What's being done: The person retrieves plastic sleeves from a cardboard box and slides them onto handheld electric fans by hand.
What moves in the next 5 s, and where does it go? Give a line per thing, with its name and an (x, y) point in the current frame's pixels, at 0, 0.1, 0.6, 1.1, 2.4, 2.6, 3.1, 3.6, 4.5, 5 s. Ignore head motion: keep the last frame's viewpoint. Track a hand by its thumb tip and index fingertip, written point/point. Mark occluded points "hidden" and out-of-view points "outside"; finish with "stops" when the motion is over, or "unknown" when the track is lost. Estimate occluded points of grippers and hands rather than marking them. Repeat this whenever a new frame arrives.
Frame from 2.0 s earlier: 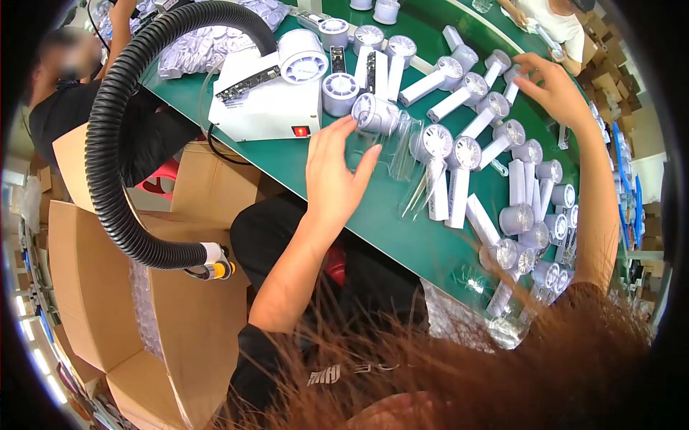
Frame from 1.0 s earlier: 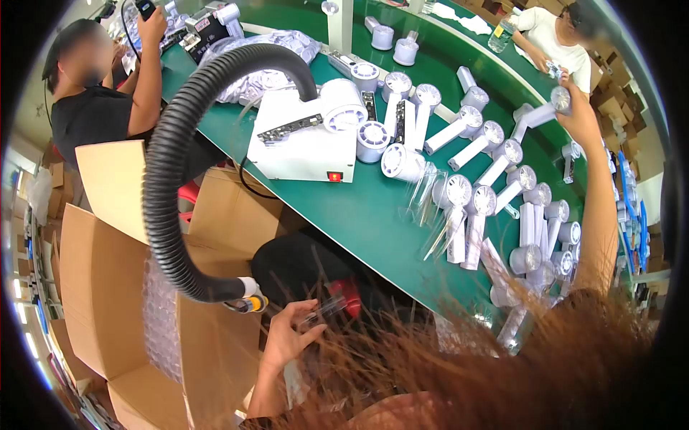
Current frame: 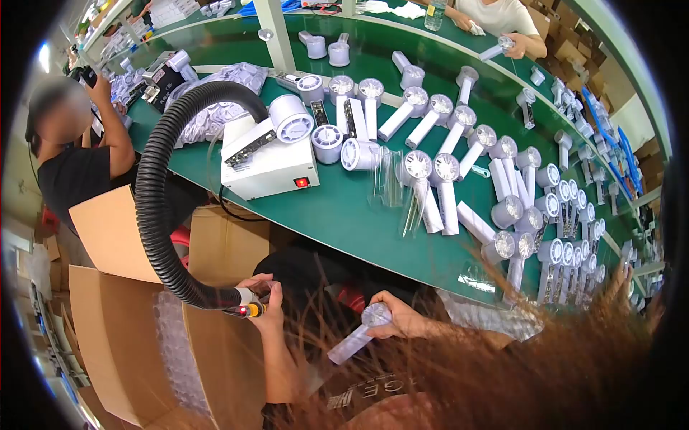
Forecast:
lavender handheld fan: (362, 331) (356, 332) (354, 323) (345, 314) (301, 307) (342, 317) (367, 331) (371, 328) (390, 328) (384, 327)
clear plastic sleeve: (262, 290) (261, 292) (265, 302) (262, 297) (254, 332) (295, 340) (349, 339) (354, 333) (373, 334) (367, 336)
left hand: (279, 284)/(256, 280) (275, 284)/(253, 280) (233, 285)/(258, 269) (281, 290)/(258, 277) (254, 315)/(243, 300) (314, 339)/(305, 319) (371, 352)/(355, 304) (300, 352)/(326, 285) (270, 337)/(325, 282) (338, 348)/(353, 291)
right hand: (368, 336)/(368, 309) (363, 330)/(363, 307) (371, 302)/(360, 303) (366, 302)/(352, 300) (322, 315)/(311, 290) (371, 334)/(355, 300) (391, 338)/(365, 315) (402, 311)/(374, 309) (421, 339)/(395, 302) (414, 326)/(406, 313)

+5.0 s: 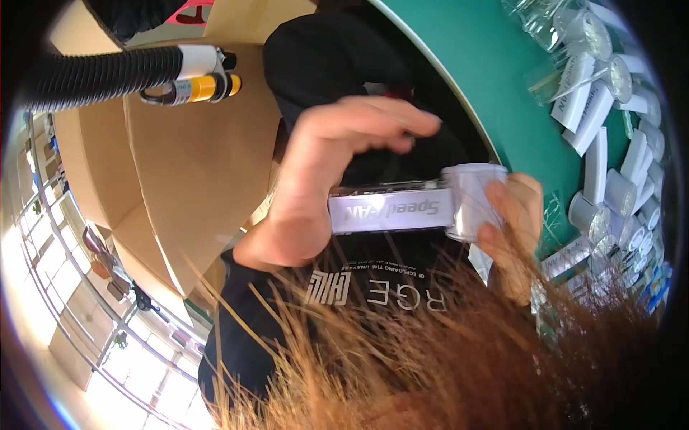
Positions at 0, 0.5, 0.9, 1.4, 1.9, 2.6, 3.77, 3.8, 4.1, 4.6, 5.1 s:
lavender handheld fan: (422, 207) (428, 263) (460, 259) (493, 245) (499, 210) hidden hidden hidden hidden hidden hidden
lavender handheld fan: hidden hidden hidden hidden hidden hidden hidden hidden (439, 233) (378, 150) (380, 144)
clear plastic sleeve: (390, 209) (415, 262) (443, 252) (468, 234) (472, 199) hidden hidden hidden hidden hidden hidden
clear plastic sleeve: (527, 16) (527, 16) (527, 16) (527, 16) (527, 16) (527, 16) outside outside (285, 73) (265, 68) (251, 65)
left hand: (309, 279)/(419, 125) (422, 296)/(422, 262) (438, 297)/(475, 222) (443, 247)/(494, 199) (438, 219)/(471, 132) (331, 159)/(332, 119) (538, 22)/outside (531, 31)/outside (260, 80)/(312, 43) (288, 61)/(268, 41) (286, 56)/(250, 35)
right hand: (459, 231)/(472, 218) (435, 286)/(449, 249) (476, 276)/(498, 258) (525, 252)/(545, 283) (553, 231)/(581, 247) unknown

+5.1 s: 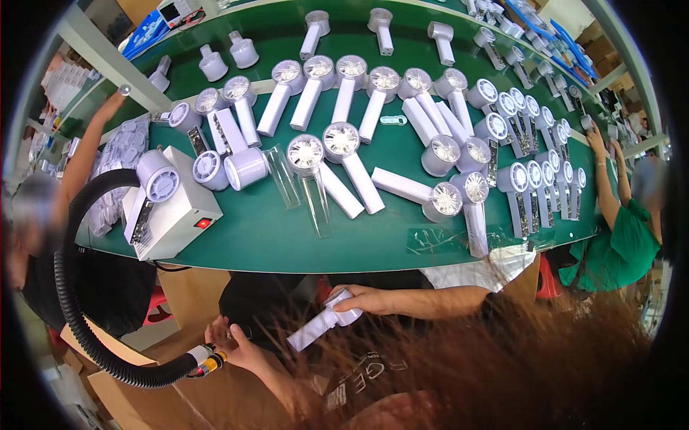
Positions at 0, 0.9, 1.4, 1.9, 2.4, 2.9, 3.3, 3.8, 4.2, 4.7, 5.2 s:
lavender handheld fan: (326, 319) (251, 327) (249, 339) (306, 324) (327, 332) (313, 335) (371, 328) (408, 338) (384, 30) (376, 43) (371, 42)
clear plastic sleeve: (223, 338) (242, 372) (239, 372) (268, 352) (322, 342) (302, 345) (357, 338) (395, 347) (366, 18) (368, 31) (362, 31)
clear plastic sleeve: (315, 204) (315, 204) (315, 204) (315, 204) (315, 204) (315, 204) (315, 204) (315, 204) (315, 204) (315, 204) (296, 342)
left hand: (232, 325)/(209, 325) (223, 379)/(214, 347) (218, 378)/(208, 349) (279, 352)/(259, 340) (328, 384)/(280, 332) (271, 415)/(252, 324) (361, 352)/(344, 330) (404, 356)/(387, 344) (315, 327)/(305, 307) (317, 253)/(289, 238) (314, 341)/(293, 314)
right hand: (332, 309)/(328, 304) (257, 325)/(258, 311) (271, 352)/(253, 332) (316, 327)/(306, 304) (335, 311)/(313, 320) (333, 319)/(319, 298) (378, 337)/(354, 300) (408, 341)/(395, 322) (411, 36)/(428, 20) (367, 42)/(391, 29) (302, 24)/(286, 8)

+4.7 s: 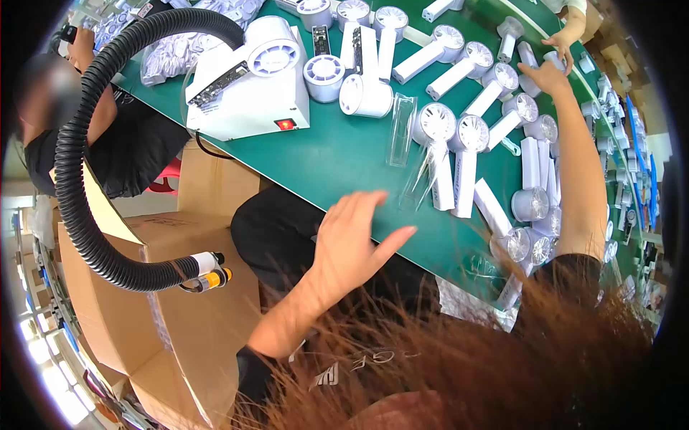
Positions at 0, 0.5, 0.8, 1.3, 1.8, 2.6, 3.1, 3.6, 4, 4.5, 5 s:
lavender handheld fan: (441, 8) (441, 8) (450, 13) (564, 173) (361, 295) (252, 247) (324, 252) (391, 286) (352, 301) (365, 285) (383, 307)
clear plastic sleeve: (421, 180) (314, 297) (246, 263) (235, 249) (235, 249) (224, 282) (241, 294) (292, 324) (310, 328) (313, 309) (335, 319)
left hand: (399, 226)/(383, 196) (334, 306)/(329, 268) (235, 262)/(246, 240) (257, 240)/(229, 235) (247, 246)/(223, 235) (199, 270)/(204, 249) (249, 301)/(247, 278) (297, 347)/(305, 316) (267, 380)/(249, 288) (227, 372)/(262, 276) (285, 385)/(298, 296)
right hand: (522, 64)/(544, 68) (476, 7)/outside (455, 5)/outside (604, 194)/(582, 103) (359, 295)/(352, 300) (261, 284)/(259, 254) (314, 299)/(317, 255) (373, 334)/(354, 296) (351, 297)/(315, 291) (378, 280)/(349, 270) (384, 313)/(379, 296)

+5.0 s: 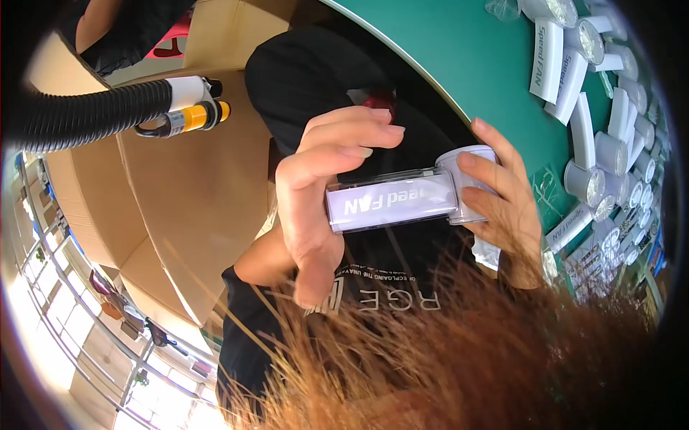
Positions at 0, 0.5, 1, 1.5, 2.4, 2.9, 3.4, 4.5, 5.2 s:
lavender handheld fan: (415, 197) (432, 239) (447, 243) (456, 255) (645, 218) hidden hidden hidden hidden
lavender handheld fan: hidden hidden hidden hidden hidden hidden hidden (561, 160) (556, 193)
clear plastic sleeve: (390, 200) (415, 238) (431, 241) (439, 252) (651, 195) hidden hidden hidden hidden
clear plastic sleeve: (503, 9) (503, 9) (503, 9) (503, 9) (503, 9) (503, 9) (503, 9) (474, 11) (232, 98)
left hand: (293, 313)/(352, 141) (414, 257)/(417, 228) (440, 261)/(427, 240) (434, 273)/(435, 243) (492, 60)/(461, 60) (499, 52)/(473, 62) (499, 63)/(479, 71) (492, 32)/outside (206, 89)/(238, 39)
right hand: (451, 208)/(465, 179) (442, 253)/(439, 215) (455, 243)/(447, 227) (466, 267)/(464, 239) (636, 254)/(653, 206) unknown

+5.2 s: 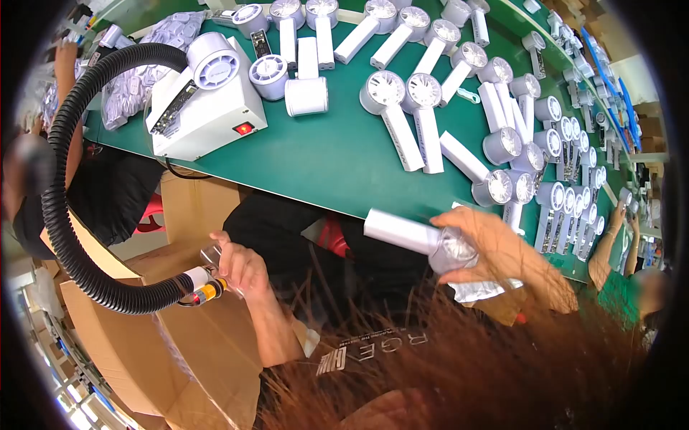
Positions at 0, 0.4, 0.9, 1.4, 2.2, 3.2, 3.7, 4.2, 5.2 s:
lavender handheld fan: (424, 239) (354, 282) (335, 273) (317, 281) (245, 268) (318, 267) (342, 283) (337, 282) (391, 298)
clear plastic sleeve: (223, 271) (243, 266) (223, 265) (230, 271) (218, 295) (269, 285) (322, 297) (316, 289) (369, 305)
left hand: (206, 270)/(213, 235) (244, 256)/(229, 240) (236, 255)/(211, 245) (239, 254)/(213, 249) (210, 294)/(206, 269) (282, 285)/(265, 271) (343, 359)/(313, 279) (258, 359)/(270, 258) (370, 319)/(368, 292)
right hand: (447, 282)/(437, 225) (376, 308)/(361, 271) (359, 295)/(341, 259) (338, 302)/(324, 264) (266, 290)/(254, 257) (333, 283)/(324, 248) (365, 283)/(326, 257) (367, 274)/(341, 244) (407, 300)/(387, 266)

